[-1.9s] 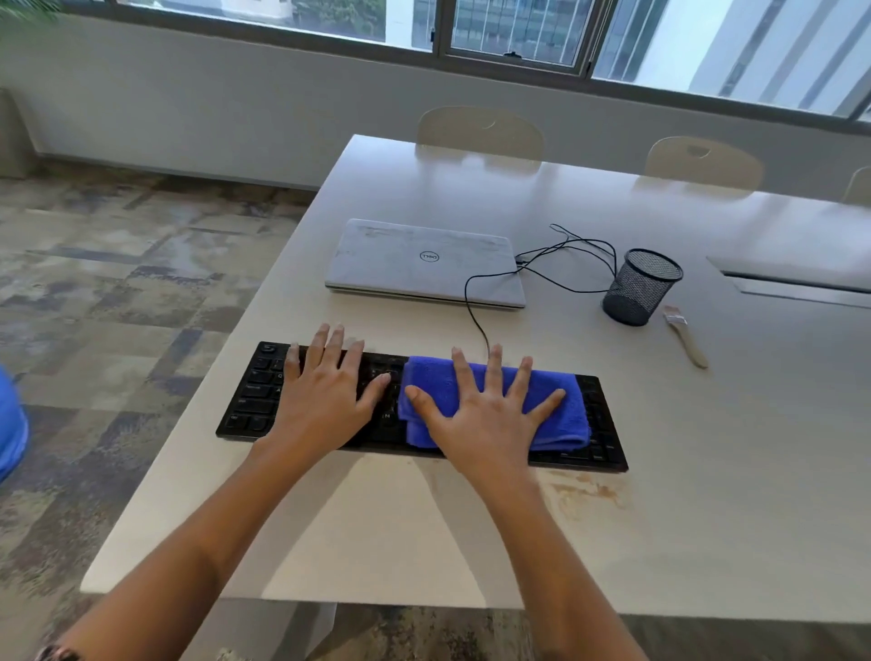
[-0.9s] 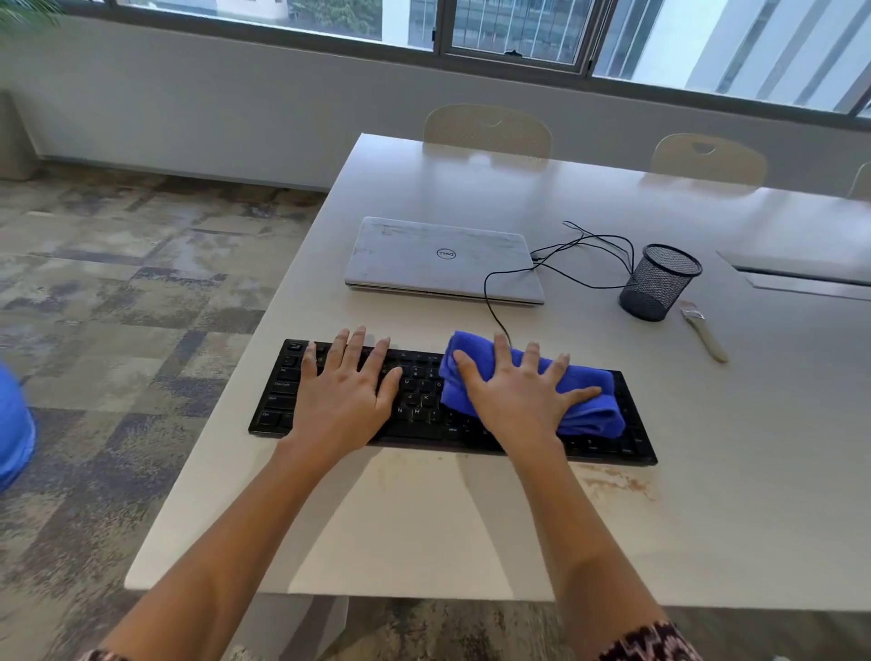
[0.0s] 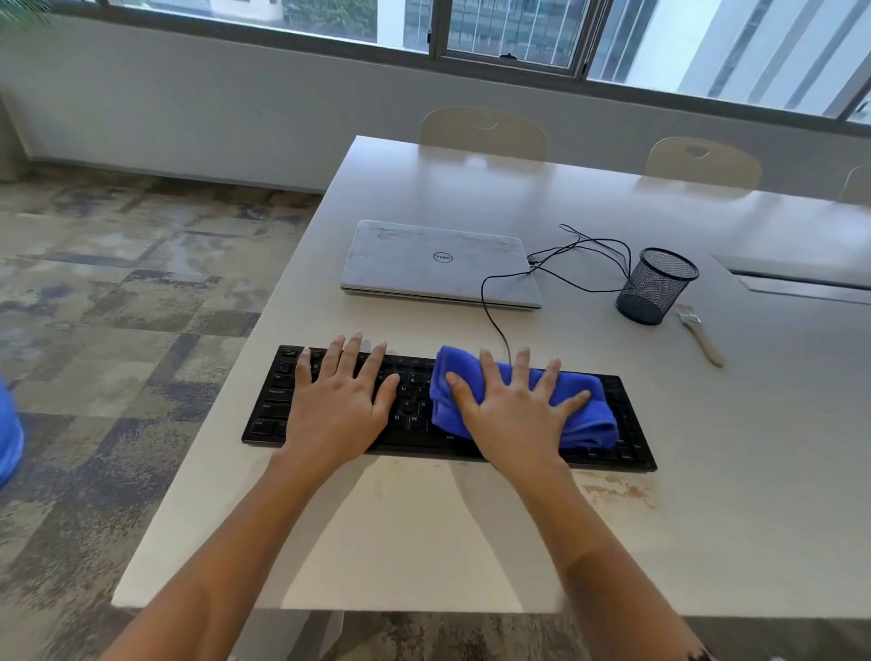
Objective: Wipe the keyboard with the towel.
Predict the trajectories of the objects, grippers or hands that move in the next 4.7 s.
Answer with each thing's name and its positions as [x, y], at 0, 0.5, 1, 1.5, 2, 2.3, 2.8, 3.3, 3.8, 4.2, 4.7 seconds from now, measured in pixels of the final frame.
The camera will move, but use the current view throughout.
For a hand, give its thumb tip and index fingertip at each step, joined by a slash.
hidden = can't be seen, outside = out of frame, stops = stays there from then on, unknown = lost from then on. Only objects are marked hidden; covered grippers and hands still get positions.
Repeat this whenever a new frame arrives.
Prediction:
blue towel: [523, 401] [558, 408] [532, 401] [557, 427] [554, 403] [545, 441] [512, 393] [579, 388] [481, 392] [568, 403] [457, 390]
left hand: [390, 375]/[379, 337] [391, 374]/[379, 336] [391, 375]/[379, 334] [392, 374]/[380, 334] [393, 371]/[380, 334] [392, 370]/[380, 333] [392, 374]/[382, 337] [394, 375]/[381, 342] [391, 373]/[382, 342] [395, 375]/[383, 337] [373, 389]/[372, 337]
right hand: [452, 373]/[487, 347] [494, 376]/[533, 350] [475, 377]/[507, 340] [506, 399]/[517, 362] [541, 365]/[572, 354] [534, 400]/[570, 384] [495, 347]/[538, 343] [573, 351]/[610, 355] [483, 344]/[525, 334] [553, 363]/[588, 355] [404, 369]/[413, 322]

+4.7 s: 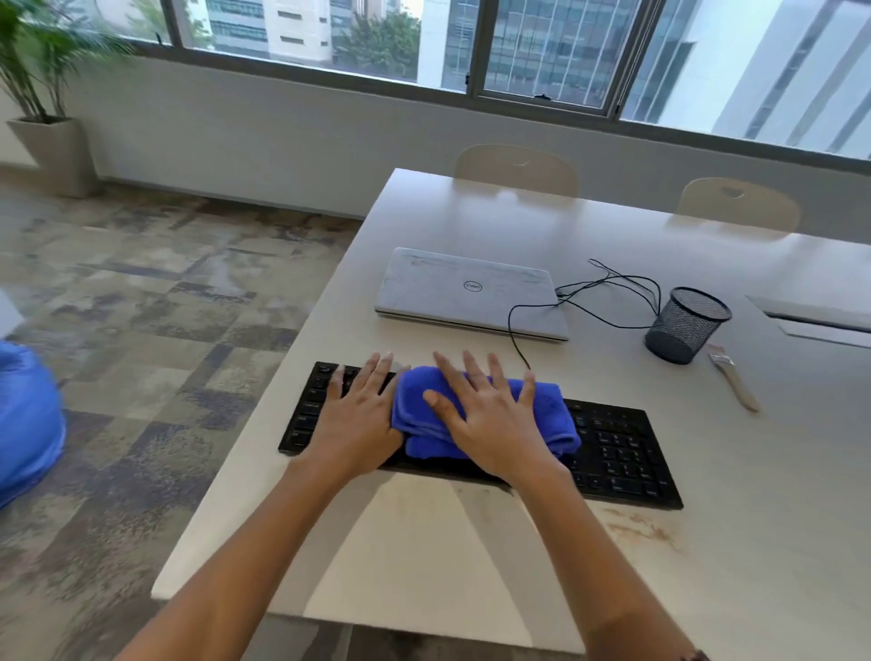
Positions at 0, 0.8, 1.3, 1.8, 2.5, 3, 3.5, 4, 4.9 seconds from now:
blue towel: [483, 416] [412, 406] [396, 392] [386, 396] [407, 392] [406, 389] [413, 418] [388, 412] [463, 409]
left hand: [403, 410]/[404, 359] [334, 467]/[306, 377] [309, 458]/[298, 388] [307, 457]/[302, 390] [305, 462]/[299, 390] [300, 462]/[299, 393] [287, 461]/[289, 396] [291, 456]/[295, 419] [306, 458]/[301, 404]
right hand: [434, 392]/[443, 347] [349, 396]/[370, 357] [323, 387]/[325, 352] [300, 402]/[305, 370] [330, 389]/[334, 360] [331, 387]/[333, 357] [348, 447]/[335, 428] [312, 446]/[293, 422] [366, 379]/[385, 353]

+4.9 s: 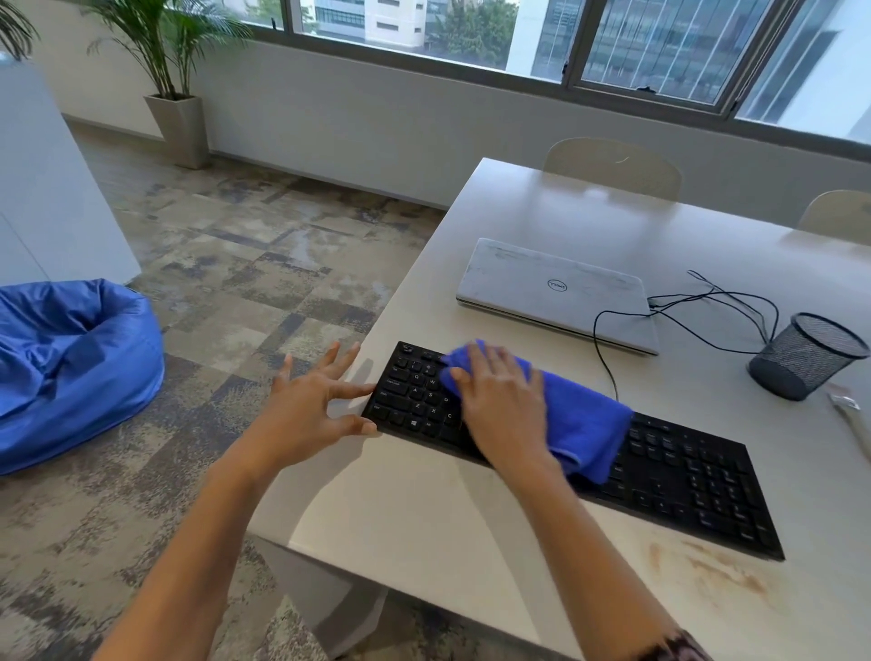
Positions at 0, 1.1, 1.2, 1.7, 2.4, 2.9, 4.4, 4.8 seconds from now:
blue towel: [542, 410] [464, 376] [468, 381] [462, 382] [571, 411] [472, 414] [539, 423] [677, 455]
left hand: [387, 432]/[383, 380] [379, 431]/[380, 398] [379, 430]/[380, 393] [381, 432]/[382, 377] [379, 432]/[387, 380] [378, 434]/[386, 385] [453, 458]/[457, 355] [452, 455]/[457, 356]
right hand: [448, 365]/[466, 342] [402, 374]/[399, 343] [396, 371]/[402, 341] [393, 371]/[394, 339] [490, 389]/[485, 354] [413, 443]/[391, 404] [472, 413]/[466, 381] [609, 412]/[610, 380]

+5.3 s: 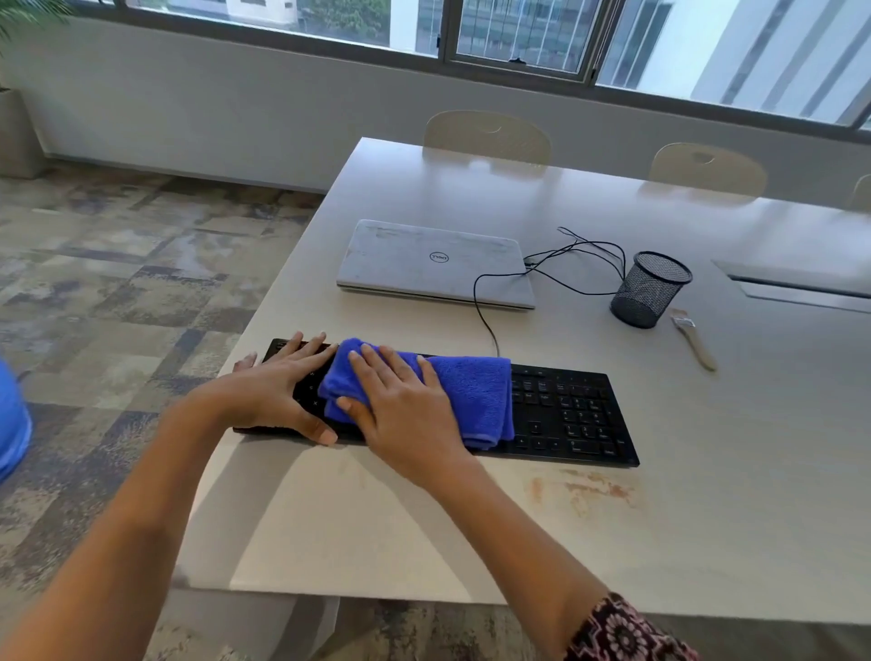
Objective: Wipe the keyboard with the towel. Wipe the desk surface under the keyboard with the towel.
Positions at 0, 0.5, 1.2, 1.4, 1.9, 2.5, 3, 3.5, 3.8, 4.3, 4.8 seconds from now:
black keyboard: [437, 401] [437, 401] [437, 401] [437, 401] [437, 401] [437, 401] [437, 401] [437, 401] [445, 404] [438, 382] [439, 344]
blue towel: [422, 393] [570, 394] [562, 397] [505, 392] [533, 390] [575, 390] [538, 406] [546, 404] [546, 403] [680, 347] [732, 438]
left hand: [335, 447]/[339, 342] [335, 443]/[339, 342] [336, 442]/[339, 343] [340, 443]/[339, 339] [339, 438]/[341, 341] [378, 449]/[363, 336] [451, 466]/[454, 345] [468, 465]/[476, 348] [470, 463]/[487, 361] [470, 436]/[469, 324] [472, 394]/[476, 292]
right hand: [347, 396]/[360, 352] [498, 372]/[526, 340] [510, 381]/[517, 341] [441, 380]/[452, 340] [491, 378]/[490, 339] [519, 368]/[533, 337] [552, 366]/[550, 330] [538, 433]/[533, 378] [546, 418]/[538, 391] [708, 373]/[711, 375] [690, 437]/[707, 398]

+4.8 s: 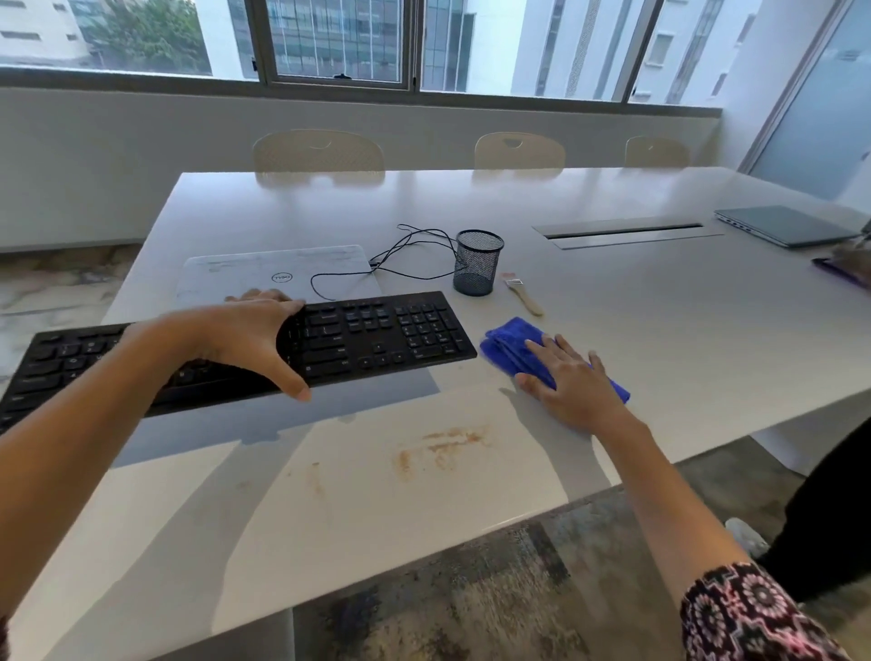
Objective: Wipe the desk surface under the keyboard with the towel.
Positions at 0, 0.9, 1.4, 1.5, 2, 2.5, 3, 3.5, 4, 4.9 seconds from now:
black keyboard: [242, 356] [265, 310] [250, 284] [245, 282] [211, 284] [189, 301] [157, 322] [193, 340] [259, 341] [221, 376]
blue towel: [547, 364] [491, 347] [428, 340] [408, 342] [299, 368] [179, 399] [197, 403] [361, 389] [516, 394] [258, 475]
left hand: [307, 395]/[306, 301] [314, 343]/[299, 284] [294, 321]/[278, 275] [286, 321]/[272, 267] [237, 313]/[240, 247] [229, 345]/[237, 252] [218, 359]/[222, 271] [257, 377]/[262, 301] [311, 381]/[312, 303] [275, 413]/[267, 311]
right hand: [521, 374]/[529, 338] [459, 346]/[461, 321] [398, 344]/[401, 319] [371, 349]/[373, 322] [266, 377]/[270, 346] [150, 430]/[144, 395] [159, 425]/[161, 390] [356, 393]/[335, 369] [490, 390]/[483, 361] [213, 501]/[206, 458]

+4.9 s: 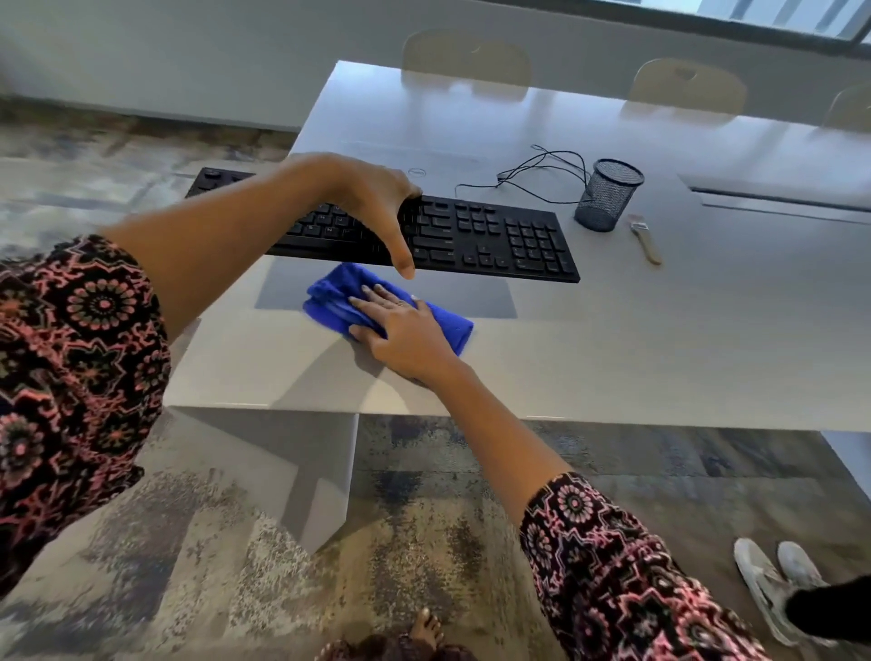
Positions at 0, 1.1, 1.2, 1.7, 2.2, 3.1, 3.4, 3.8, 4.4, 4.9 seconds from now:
black keyboard: [384, 226] [355, 257] [357, 258] [366, 264] [371, 269] [371, 265] [375, 261] [376, 260] [361, 270] [390, 283]
blue towel: [386, 318] [384, 398] [383, 402] [399, 392] [403, 391] [455, 372] [519, 371] [408, 375] [329, 407] [464, 405]
left hand: [413, 270]/[416, 190] [383, 312]/[402, 237] [388, 312]/[403, 235] [402, 322]/[408, 240] [410, 325]/[412, 231] [409, 322]/[413, 244] [415, 314]/[421, 238] [415, 316]/[416, 231] [406, 322]/[403, 238] [434, 338]/[435, 250]
right hand: [351, 328]/[348, 297] [386, 421]/[346, 393] [391, 421]/[348, 394] [407, 413]/[363, 388] [369, 414]/[358, 365] [433, 334]/[426, 327] [477, 358]/[478, 329] [344, 389]/[344, 338] [328, 429]/[276, 430] [443, 423]/[412, 402]

